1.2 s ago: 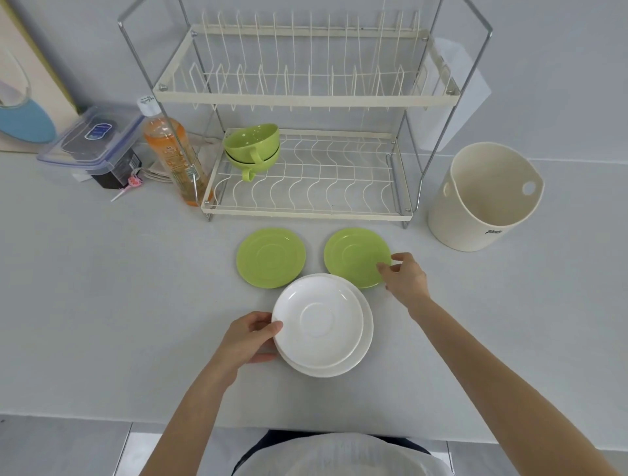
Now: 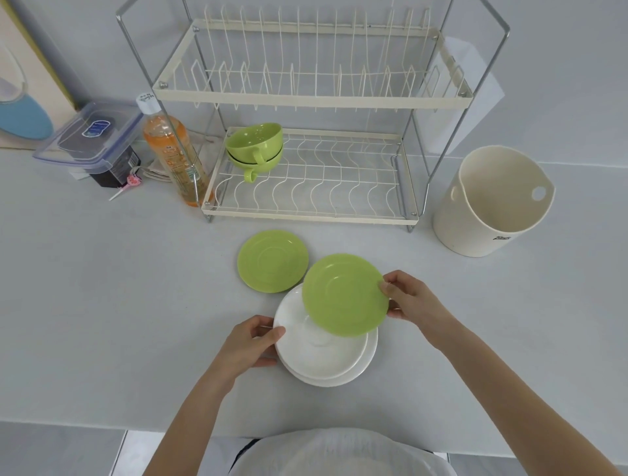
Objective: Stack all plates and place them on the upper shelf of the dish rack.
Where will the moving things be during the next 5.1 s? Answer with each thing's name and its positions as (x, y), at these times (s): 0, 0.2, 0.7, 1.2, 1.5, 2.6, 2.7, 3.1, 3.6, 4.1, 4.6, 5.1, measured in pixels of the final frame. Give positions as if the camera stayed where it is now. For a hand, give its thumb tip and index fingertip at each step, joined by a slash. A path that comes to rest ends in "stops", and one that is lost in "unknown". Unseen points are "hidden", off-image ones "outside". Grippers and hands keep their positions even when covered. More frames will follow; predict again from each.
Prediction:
green saucer: (344, 294) (335, 314) (322, 326) (320, 327) (320, 327) hidden hidden hidden hidden hidden hidden hidden
green saucer: (273, 261) (273, 261) (273, 261) (272, 260) (271, 257) (319, 325) (319, 325) (321, 325) (328, 326) (340, 280) (394, 28) outside
small white plate: (320, 332) (320, 332) (320, 332) (320, 332) (320, 332) (320, 332) (320, 332) (321, 329) (325, 328) (338, 282) (388, 41) outside
large white plate: (327, 336) (327, 336) (327, 336) (327, 336) (327, 336) (327, 336) (327, 336) (327, 334) (326, 332) (339, 286) (385, 50) outside
left hand: (284, 325)/(282, 323) (278, 319)/(282, 322) (286, 321)/(285, 322) (287, 324)/(285, 322) (286, 324)/(284, 323) (281, 315)/(284, 324) (281, 316)/(284, 325) (284, 313)/(278, 298) (295, 318)/(293, 317) (302, 273)/(299, 272) (326, 45)/(314, 49) outside
right hand: (380, 284)/(380, 289) (367, 291)/(363, 295) (348, 284)/(347, 282) (297, 256)/(302, 257) (300, 252)/(301, 252) (352, 315)/(352, 288) (352, 316)/(355, 287) (357, 317)/(367, 300) (358, 325)/(355, 322) (376, 270)/(371, 268) (454, 18)/(436, 36) outside

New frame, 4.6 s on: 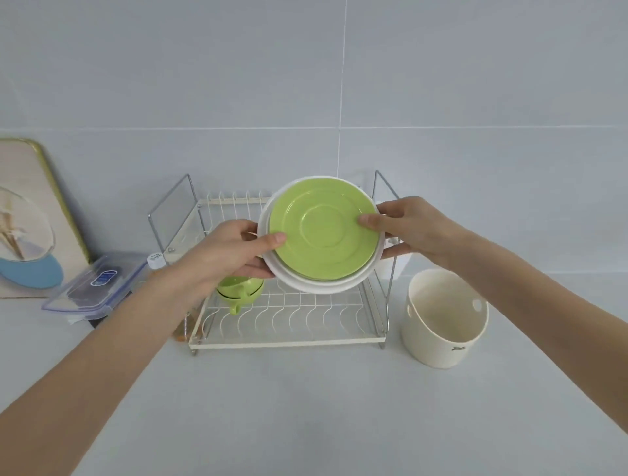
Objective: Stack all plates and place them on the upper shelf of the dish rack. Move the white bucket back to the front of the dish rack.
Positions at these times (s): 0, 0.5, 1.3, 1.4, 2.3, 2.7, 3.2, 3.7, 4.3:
green saucer: (323, 228) (325, 174) (332, 214) stops
small white plate: (322, 232) (323, 178) (329, 214) stops
large white plate: (321, 236) (323, 179) (327, 212) stops
white plastic bucket: (444, 317) (444, 317) (444, 317) (444, 317) (444, 317) (444, 317) (441, 314) (429, 336) (339, 360)
left hand: (284, 235)/(279, 233) (298, 180)/(292, 177) (311, 206)/(308, 196) (312, 203)/(303, 191) (400, 253)/(375, 226) (425, 296)/(403, 261) (426, 317)/(416, 299) (399, 345)/(397, 321) (305, 368)/(306, 340)
right hand: (358, 217)/(354, 222) (353, 173)/(354, 179) (353, 214)/(361, 206) (346, 210)/(363, 192) (434, 248)/(448, 208) (461, 296)/(472, 264) (483, 307)/(468, 291) (475, 333)/(452, 312) (381, 357)/(368, 331)

